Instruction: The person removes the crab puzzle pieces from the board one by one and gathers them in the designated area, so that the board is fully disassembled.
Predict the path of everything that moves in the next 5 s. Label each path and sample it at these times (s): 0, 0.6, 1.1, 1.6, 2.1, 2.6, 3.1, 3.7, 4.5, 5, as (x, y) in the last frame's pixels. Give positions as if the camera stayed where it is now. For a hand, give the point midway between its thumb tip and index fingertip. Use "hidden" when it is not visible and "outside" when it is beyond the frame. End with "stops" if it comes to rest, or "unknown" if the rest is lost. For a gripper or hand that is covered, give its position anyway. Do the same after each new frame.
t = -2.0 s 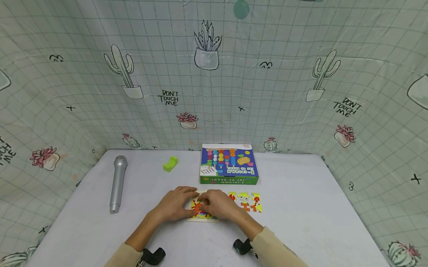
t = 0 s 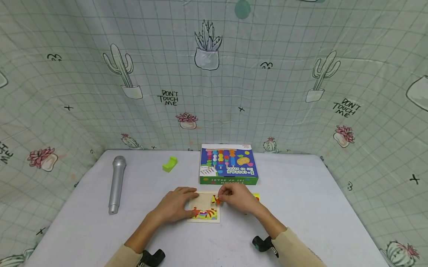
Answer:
orange and yellow middle-row puzzle piece: (216, 200) (232, 207) (233, 207) (233, 207) (232, 207) (232, 207) hidden hidden hidden hidden
right hand: (221, 196) (236, 202) (237, 202) (237, 203) (236, 203) (234, 202) (220, 208) (215, 210) stops

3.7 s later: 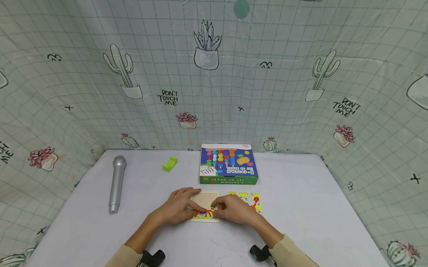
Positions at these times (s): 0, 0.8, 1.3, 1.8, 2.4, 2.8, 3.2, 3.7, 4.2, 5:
yellow corner puzzle piece with crab legs: (211, 214) (212, 214) (213, 213) (244, 215) (258, 219) stops
right hand: (214, 210) (214, 208) (216, 207) (245, 209) (259, 212) (258, 213) (258, 215) (259, 215) (259, 214) (233, 207)

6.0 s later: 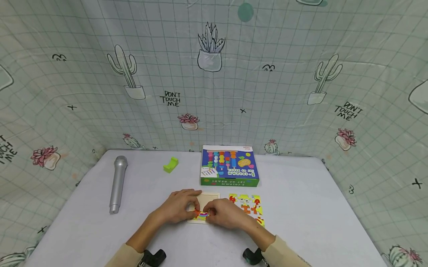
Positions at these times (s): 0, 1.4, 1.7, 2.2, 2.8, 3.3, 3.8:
puzzle piece with rainbow stripes: (203, 217) (203, 216) (203, 216) (204, 216) (220, 214) (235, 214) (239, 215)
right hand: (207, 215) (207, 214) (208, 214) (209, 213) (224, 209) (238, 209) (241, 209)

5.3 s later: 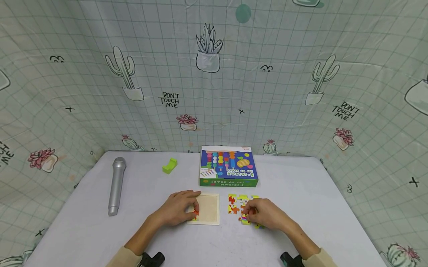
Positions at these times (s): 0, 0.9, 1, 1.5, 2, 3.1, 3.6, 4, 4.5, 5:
yellow corner puzzle piece with crab legs: (195, 217) (195, 217) (195, 217) (195, 217) (195, 217) (195, 216) (195, 216) (194, 216) (198, 214) (221, 210)
right hand: (246, 216) (246, 217) (246, 217) (246, 217) (234, 214) (201, 214) (200, 214) (200, 213) (204, 211) (224, 204)

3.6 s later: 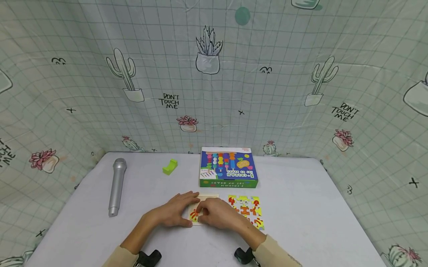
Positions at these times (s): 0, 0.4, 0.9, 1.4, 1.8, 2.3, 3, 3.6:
yellow corner puzzle piece with crab legs: (195, 217) (194, 216) (198, 214) (221, 211) (230, 215) (232, 219) stops
right hand: (199, 215) (200, 214) (204, 212) (224, 205) (232, 210) (234, 214) stops

